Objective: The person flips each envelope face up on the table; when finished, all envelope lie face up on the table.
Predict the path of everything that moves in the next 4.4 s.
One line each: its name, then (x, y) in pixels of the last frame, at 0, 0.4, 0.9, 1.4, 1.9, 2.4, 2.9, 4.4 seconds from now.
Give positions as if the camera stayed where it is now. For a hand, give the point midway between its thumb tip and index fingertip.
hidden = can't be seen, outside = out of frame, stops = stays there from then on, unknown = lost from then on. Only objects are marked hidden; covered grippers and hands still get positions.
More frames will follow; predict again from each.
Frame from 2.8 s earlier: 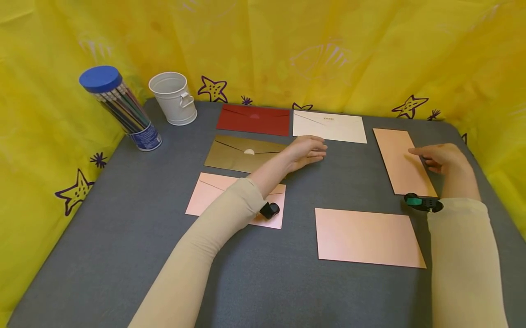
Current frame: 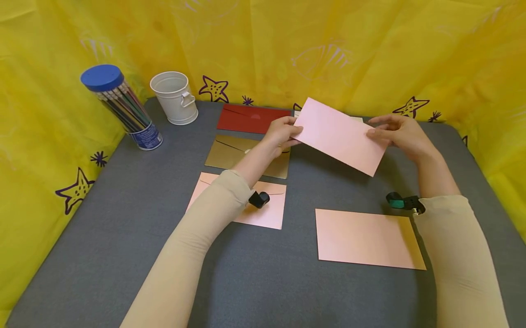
peach envelope: (339, 136) (333, 125) (332, 125) (337, 122) (339, 123) (339, 131) (336, 144) (335, 160)
left hand: (301, 124) (292, 116) (290, 122) (289, 124) (288, 123) (287, 127) (291, 137) (293, 152)
right hand: (368, 127) (376, 132) (375, 135) (381, 131) (384, 130) (382, 135) (379, 144) (374, 159)

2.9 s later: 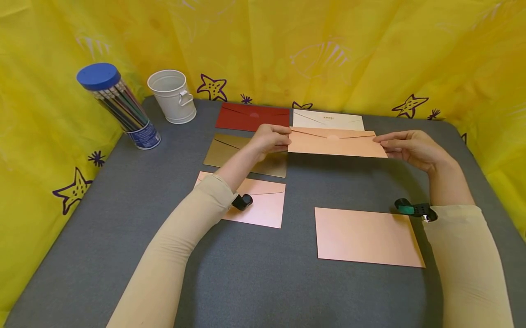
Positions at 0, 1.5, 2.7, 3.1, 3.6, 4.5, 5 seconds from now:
peach envelope: (335, 142) (334, 158) stops
left hand: (290, 135) (292, 151) (295, 148) (319, 168) (335, 202) (326, 221) (325, 222)
right hand: (378, 142) (373, 157) (377, 154) (372, 164) (362, 192) (360, 222) (363, 222)

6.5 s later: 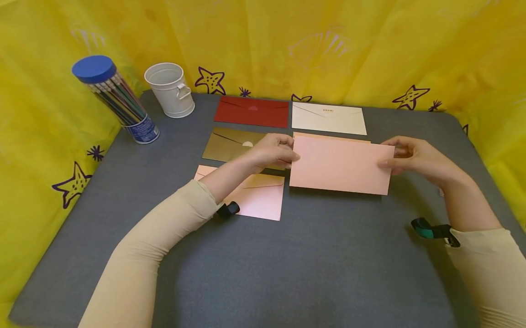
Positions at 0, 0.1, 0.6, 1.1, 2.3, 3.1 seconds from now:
pink envelope: (341, 166) (339, 161) (337, 154) (336, 149) (334, 158) hidden
left hand: (295, 154) (292, 152) (289, 144) (285, 144) (284, 149) unknown

